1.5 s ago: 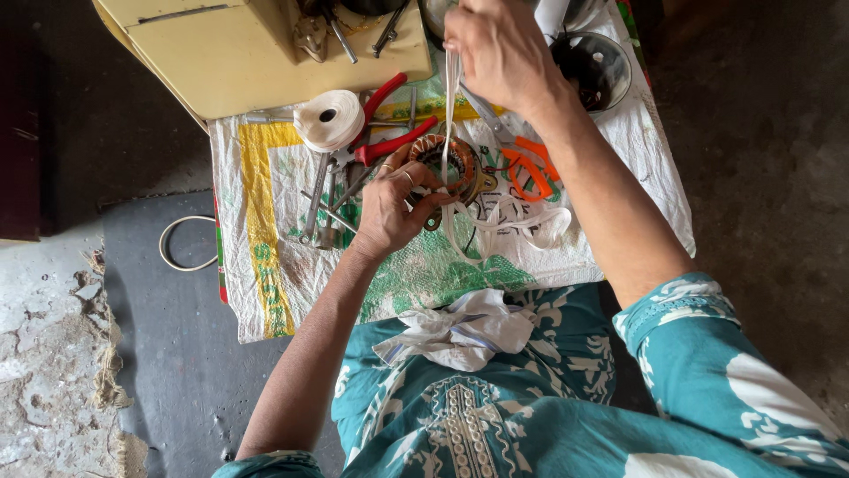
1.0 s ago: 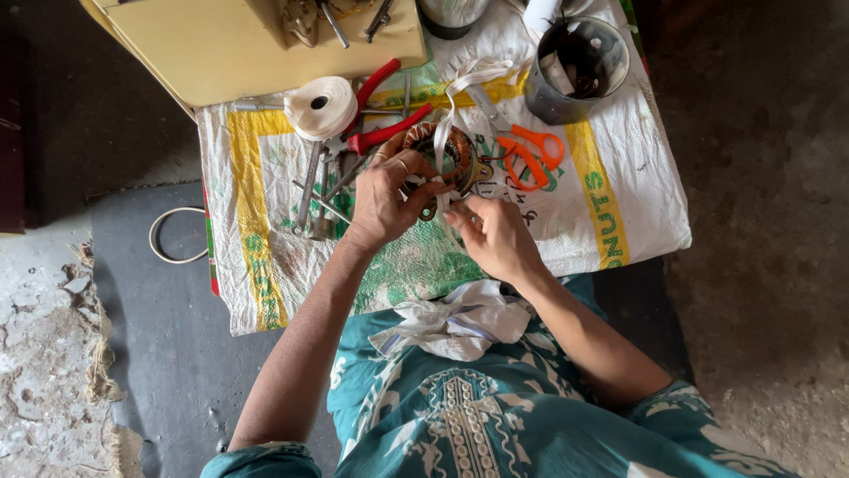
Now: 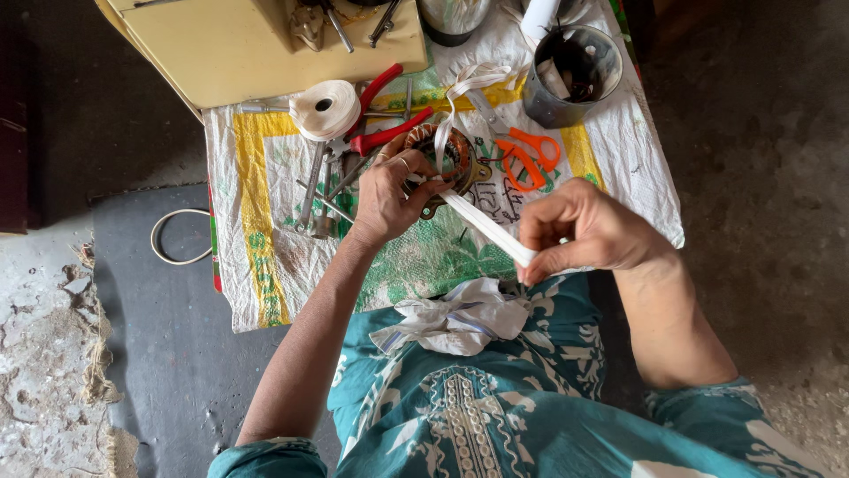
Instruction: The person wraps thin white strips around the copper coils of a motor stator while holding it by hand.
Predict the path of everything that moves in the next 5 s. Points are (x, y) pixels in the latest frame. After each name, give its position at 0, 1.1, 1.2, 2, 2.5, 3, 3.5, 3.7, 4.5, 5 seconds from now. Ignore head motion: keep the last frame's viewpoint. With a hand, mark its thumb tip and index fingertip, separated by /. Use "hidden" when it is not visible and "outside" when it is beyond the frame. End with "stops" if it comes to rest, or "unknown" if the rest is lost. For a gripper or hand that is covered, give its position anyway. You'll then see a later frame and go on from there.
thin white binding strip: (462, 206) (458, 221) (455, 221) (447, 189) (456, 213) (451, 210) (441, 182) (435, 143) (456, 186) (455, 185)
right hand: (525, 280)/(534, 270) (436, 148)/(439, 154) (426, 139)/(439, 149) outside/(431, 19) (440, 173)/(445, 156) (439, 158)/(429, 152) (426, 76)/(423, 83) (423, 22)/(418, 30) (494, 199)/(489, 202) (528, 204)/(530, 190)

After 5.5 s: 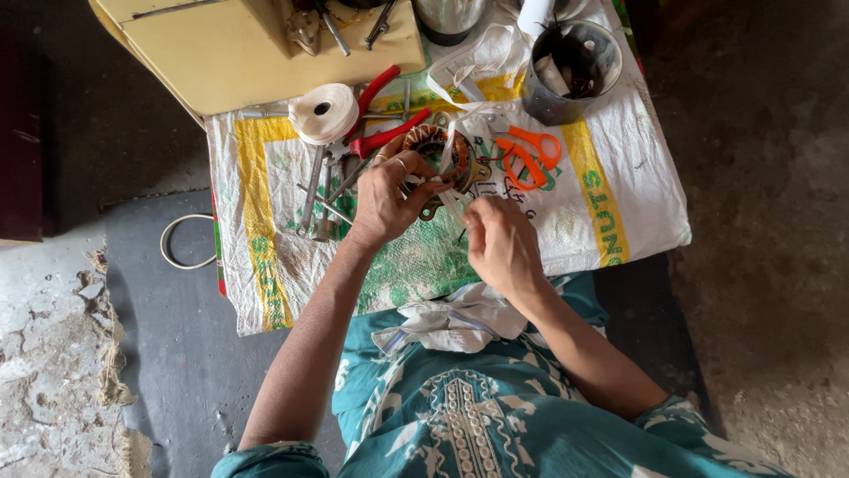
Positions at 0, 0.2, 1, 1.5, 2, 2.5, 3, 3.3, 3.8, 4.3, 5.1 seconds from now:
thin white binding strip: (448, 146) (450, 148) (448, 150) (447, 196) (450, 150) (450, 215) (450, 209) (437, 158) (425, 125) (412, 121) (416, 123)
right hand: (474, 218)/(472, 216) (472, 215)/(465, 209) (468, 249)/(481, 235) (478, 283)/(485, 268) (481, 250)/(471, 250) (469, 150)/(455, 158) (444, 135)/(440, 142) (420, 130)/(433, 121) (398, 56)/(418, 52) (467, 156)/(474, 157) (450, 207)/(453, 209)

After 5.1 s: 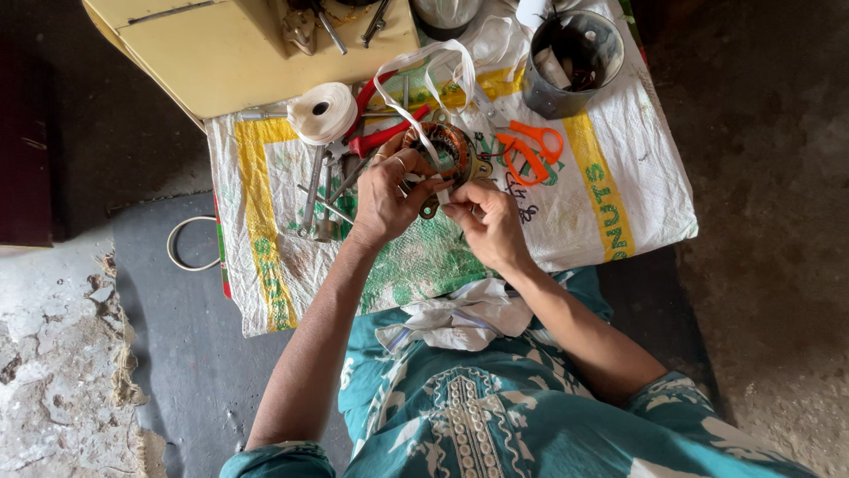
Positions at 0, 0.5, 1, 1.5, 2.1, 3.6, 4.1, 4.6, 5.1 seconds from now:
thin white binding strip: (413, 122) (414, 126) (411, 121) (404, 120) (402, 125) (426, 102) (421, 107) (416, 104) (415, 134)
right hand: (449, 206)/(452, 207) (460, 227)/(457, 224) (474, 193)/(460, 194) (443, 153)/(429, 149) (413, 127)/(411, 129) (443, 156)/(455, 155) (439, 162)/(423, 160) (435, 147)/(420, 152) (424, 148)/(414, 146)

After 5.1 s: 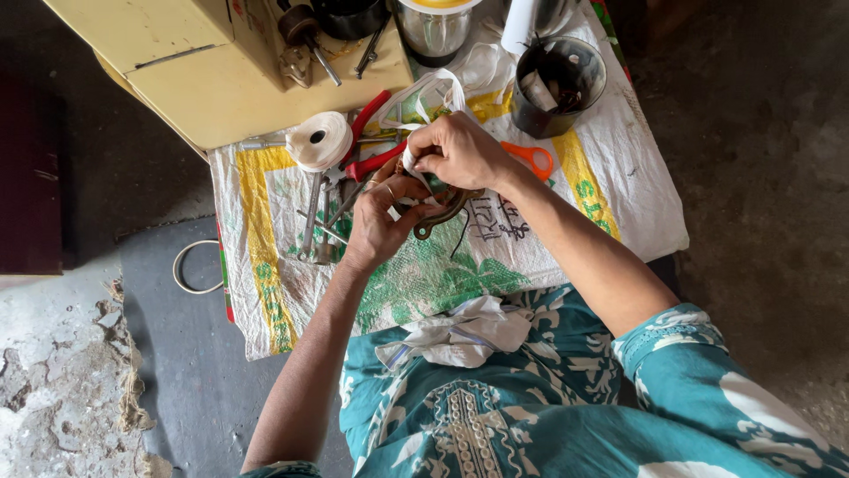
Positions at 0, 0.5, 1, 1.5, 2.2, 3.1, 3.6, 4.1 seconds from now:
thin white binding strip: (409, 154) (411, 151) (404, 151) (406, 151) (430, 140) (415, 148) (416, 151) (425, 147)
left hand: (435, 210)/(425, 194) (404, 181)/(396, 166) (414, 189)/(422, 166) (415, 184)/(428, 175) (420, 178)/(423, 160) (428, 190)/(417, 170) (422, 192)/(415, 182) (433, 195)/(428, 176)
right hand: (418, 167)/(408, 165) (413, 173)/(409, 165) (410, 179)/(411, 164) (410, 173)/(411, 165) (428, 189)/(439, 178) (440, 182)/(436, 181) (437, 183)/(434, 179) (439, 176)/(444, 178)

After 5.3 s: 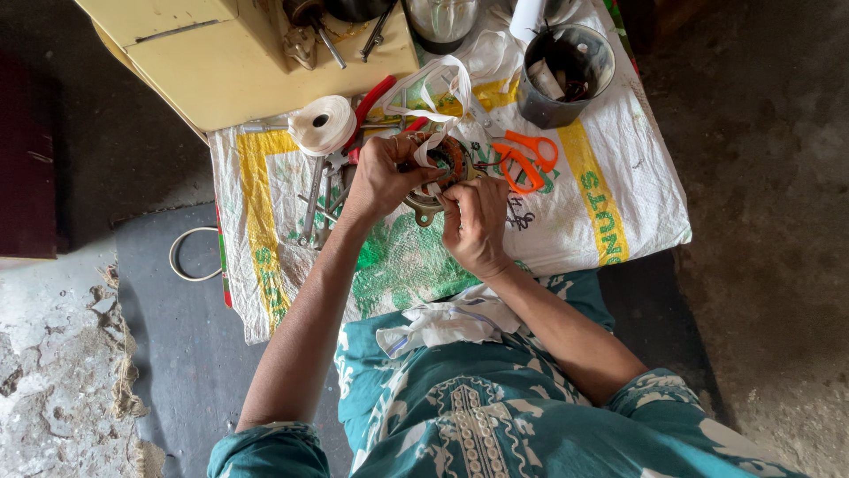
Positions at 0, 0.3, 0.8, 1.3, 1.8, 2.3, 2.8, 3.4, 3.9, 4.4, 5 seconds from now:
motor stator with copper coils: (430, 173) (429, 173) (431, 173) (429, 172) (427, 177) (424, 180) (427, 180) (428, 190) (428, 185) (427, 175) (427, 177)
thin white binding strip: (428, 141) (429, 141) (430, 141) (431, 139) (421, 137) (404, 134) (402, 135) (410, 116) (421, 147) (425, 136) (426, 138)
left hand: (438, 175)/(429, 152) (438, 178)/(419, 165) (435, 164)/(415, 165) (431, 164)/(419, 162) (426, 160)/(417, 167) (403, 129)/(402, 134) (395, 114)/(391, 121) outside (437, 221)/(418, 193) (431, 200)/(422, 185) (434, 201)/(429, 190)
right hand: (443, 194)/(450, 198) (442, 196)/(452, 199) (448, 194)/(456, 195) (449, 194)/(458, 191) (440, 177)/(440, 162) (432, 183)/(420, 170) (429, 179)/(425, 172) (419, 193)/(437, 181) (421, 176)/(418, 169) (418, 161)/(424, 156) (417, 160)/(427, 160)

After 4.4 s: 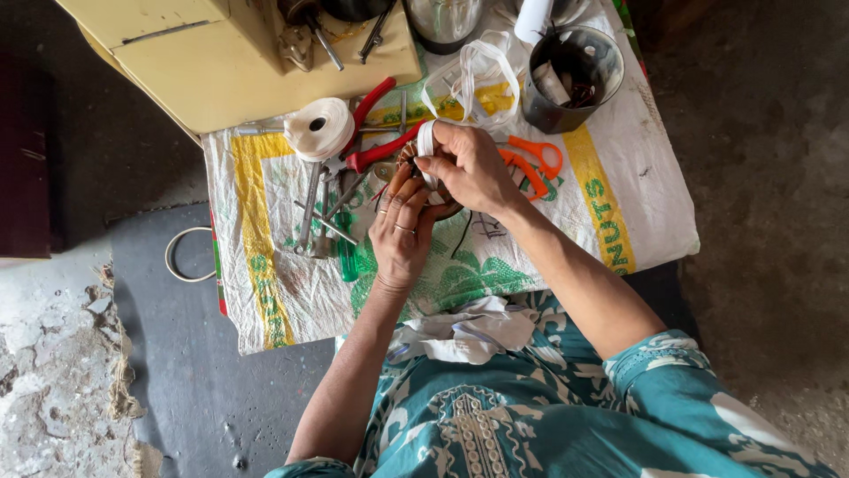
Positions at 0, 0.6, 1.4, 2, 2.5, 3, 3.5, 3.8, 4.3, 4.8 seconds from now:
left hand: (432, 202)/(423, 187) (435, 203)/(430, 193) (431, 206)/(427, 186) (423, 185)/(390, 155) (428, 185)/(397, 156) (427, 184)/(393, 156) (433, 205)/(430, 184) (426, 205)/(428, 189) (424, 212)/(427, 196) (431, 190)/(426, 177)

